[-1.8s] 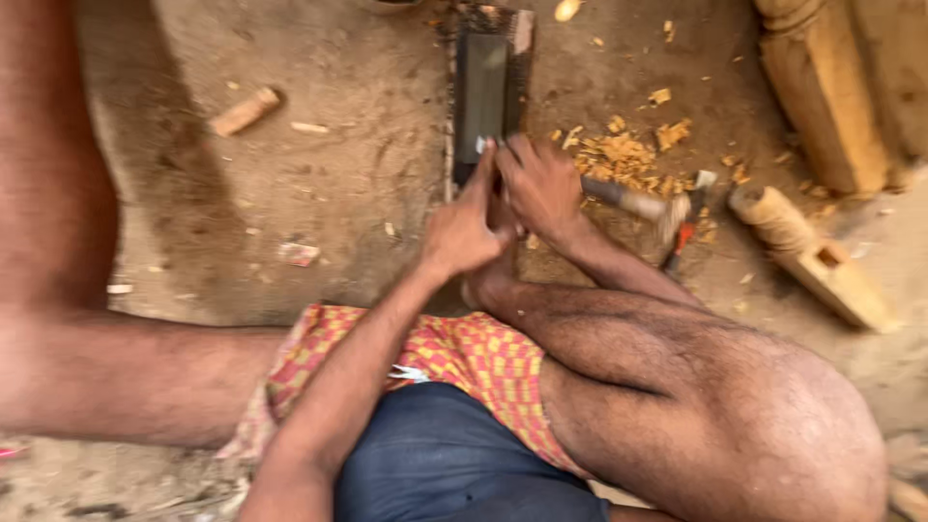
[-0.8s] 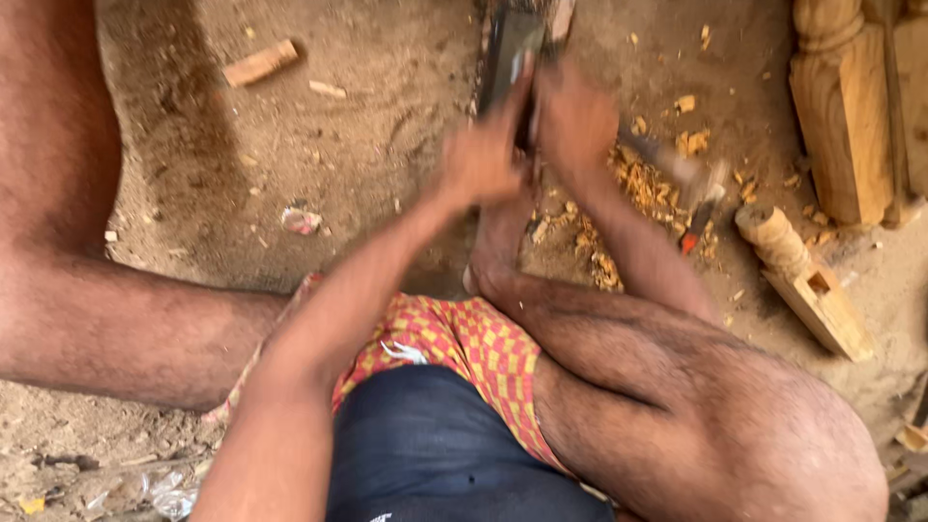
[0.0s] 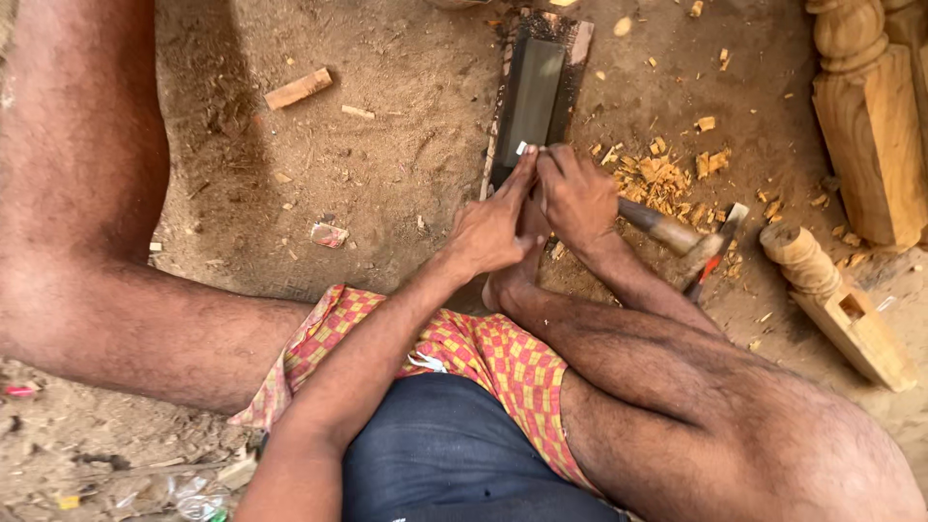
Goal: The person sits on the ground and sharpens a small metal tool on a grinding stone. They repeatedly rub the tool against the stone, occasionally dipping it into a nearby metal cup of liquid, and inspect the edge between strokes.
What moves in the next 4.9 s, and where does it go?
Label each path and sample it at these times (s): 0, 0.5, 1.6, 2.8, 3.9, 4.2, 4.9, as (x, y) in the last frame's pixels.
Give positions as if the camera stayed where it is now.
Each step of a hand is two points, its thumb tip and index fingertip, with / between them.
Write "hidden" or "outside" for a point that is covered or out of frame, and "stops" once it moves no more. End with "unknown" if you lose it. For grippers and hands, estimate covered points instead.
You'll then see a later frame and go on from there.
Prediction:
metal chisel with wooden handle: (621, 206) (627, 200) (686, 115) (630, 153) (671, 100) (635, 176) (668, 140)
left hand: (532, 207)/(524, 121) (536, 214)/(526, 128) (566, 157)/(571, 61) (543, 175)/(537, 79) (546, 142)/(563, 51) (534, 207)/(529, 120) (555, 171)/(550, 81)
right hand: (551, 147)/(548, 137) (562, 150)/(561, 136) (594, 104)/(595, 102) (549, 119)/(546, 102) (582, 86)/(587, 75) (562, 141)/(563, 132) (583, 88)/(591, 96)

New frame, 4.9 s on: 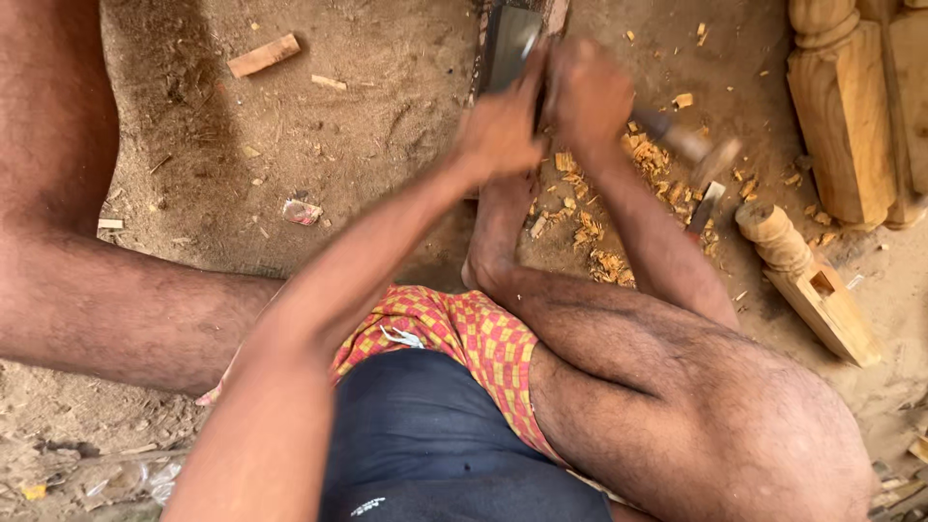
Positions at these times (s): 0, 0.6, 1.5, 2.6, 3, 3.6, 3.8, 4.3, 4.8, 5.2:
metal chisel with wooden handle: (641, 116) (628, 95) (586, 115) (582, 106) (573, 109) (574, 132) (575, 152) (582, 120) (591, 109) (593, 115)
left hand: (531, 148)/(524, 56) (541, 141)/(562, 29) (516, 131)/(538, 63) (509, 134)/(515, 46) (508, 127)/(531, 52) (536, 154)/(517, 60) (527, 169)/(515, 84) (529, 140)/(526, 50) (507, 131)/(525, 54) (520, 134)/(533, 57)
right hand: (556, 62)/(565, 71) (581, 55)/(577, 42) (557, 83)/(552, 72) (531, 72)/(530, 62) (548, 84)/(543, 75) (544, 94)/(538, 95) (539, 103)/(535, 104) (544, 84)/(542, 84) (555, 80)/(553, 79) (560, 86)/(557, 87)

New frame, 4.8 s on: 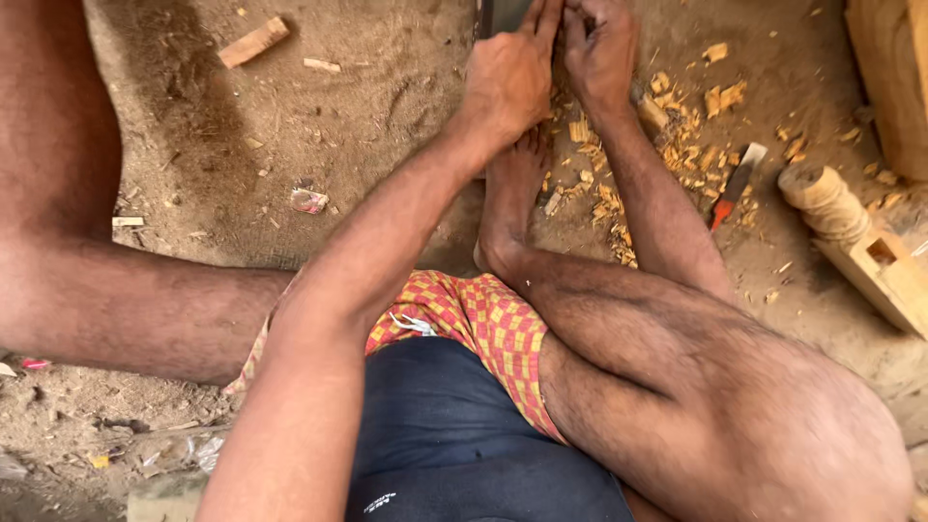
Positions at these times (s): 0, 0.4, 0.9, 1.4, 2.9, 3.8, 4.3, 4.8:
metal chisel with wooden handle: (612, 68) (613, 75) (620, 62) (613, 68) (590, 149) (590, 130) (601, 88) (623, 59)
left hand: (520, 100)/(535, 12) (535, 102)/(546, 14) (535, 106)/(545, 7) (533, 93)/(547, 1) (505, 175)/(512, 80) (528, 152)/(524, 59) (534, 113)/(545, 15) (536, 109)/outside
right hand: (571, 38)/(569, 38) (575, 45)/(572, 47) (580, 38)/(576, 37) (578, 37)/(575, 39) (541, 97)/(533, 94) (557, 85)/(543, 85) (570, 50)/(570, 56) (581, 13)/(583, 19)

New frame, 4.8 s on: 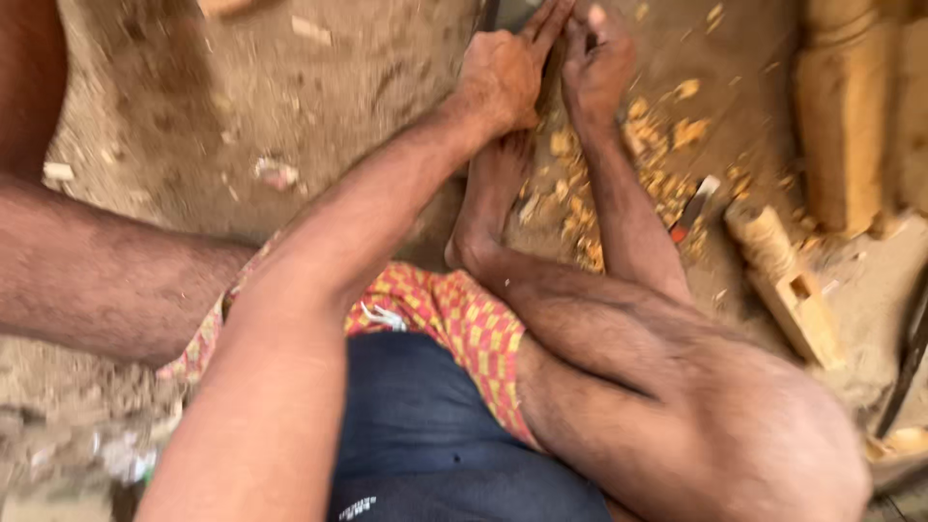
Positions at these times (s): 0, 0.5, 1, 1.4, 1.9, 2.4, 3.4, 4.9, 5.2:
metal chisel with wooden handle: (605, 84) (548, 149) (538, 162) (539, 163) (543, 166) (555, 138) (515, 170) (564, 174) (592, 167)
left hand: (519, 119)/(557, 7) (539, 82)/(531, 37) (534, 67)/(540, 69) (559, 73)/(542, 77) (569, 89)/(549, 79) (540, 68)/(542, 69) (494, 95)/(515, 51) (549, 50)/(536, 6) (595, 109)/(554, 47)
right hand: (571, 34)/(571, 40) (571, 99)/(554, 92) (560, 109)/(543, 100) (562, 111)/(544, 91) (567, 114)/(545, 90) (564, 102)/(544, 84) (517, 116)/(505, 111) (555, 102)/(539, 86) (574, 94)/(551, 76)

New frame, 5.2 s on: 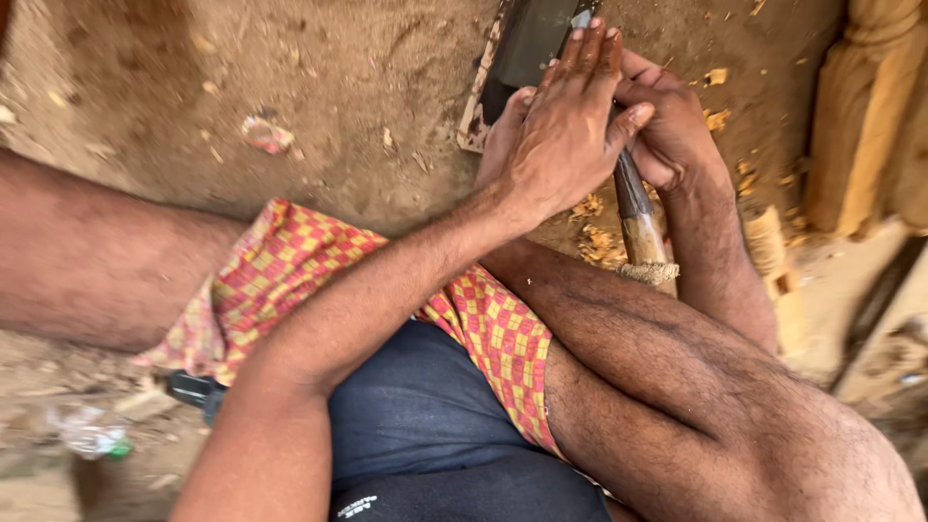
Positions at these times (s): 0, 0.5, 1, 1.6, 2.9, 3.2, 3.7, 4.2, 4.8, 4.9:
metal chisel with wooden handle: (621, 157) (623, 155) (609, 172) (609, 86) (584, 126) (620, 52) (624, 45) (600, 62) (589, 91) (605, 55)
left hand: (635, 95)/(598, 17) (644, 117)/(613, 27) (598, 93)/(561, 14) (503, 103)/(531, 44) (522, 138)/(557, 36) (538, 106)/outside (544, 96)/outside (568, 86)/outside (530, 105)/outside (540, 72)/outside
right hand: (612, 74)/(588, 51) (625, 78)/(602, 55) (614, 88)/(588, 60) (576, 49)/(582, 19) (567, 67)/(563, 65) (598, 26)/(598, 23) (599, 16)/(594, 26) (578, 12)/(566, 4) (565, 24)/(560, 26) (584, 2)/outside

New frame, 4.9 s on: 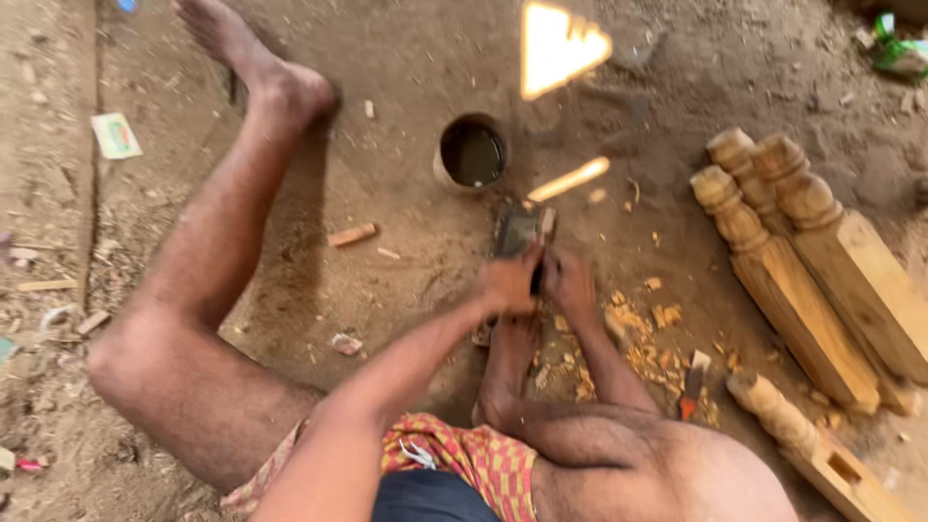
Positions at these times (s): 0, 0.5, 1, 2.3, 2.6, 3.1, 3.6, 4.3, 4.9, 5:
metal chisel with wooden handle: (571, 287) (588, 286) (584, 274) (588, 323) (579, 324) (551, 323) (538, 337) (537, 347) (536, 341) (536, 335)
left hand: (529, 303)/(532, 248) (540, 311)/(545, 244) (540, 313)/(540, 239) (533, 323)/(541, 275) (521, 282)/(527, 248) (530, 292)/(533, 279) (520, 293)/(523, 280) (526, 298)/(529, 271) (526, 296)/(537, 268) (521, 296)/(536, 265)
right hand: (547, 260)/(546, 258) (567, 262)/(556, 261) (563, 266)/(556, 260) (570, 297)/(578, 285) (571, 289)/(579, 280) (553, 301)/(545, 291) (538, 313)/(525, 300) stops

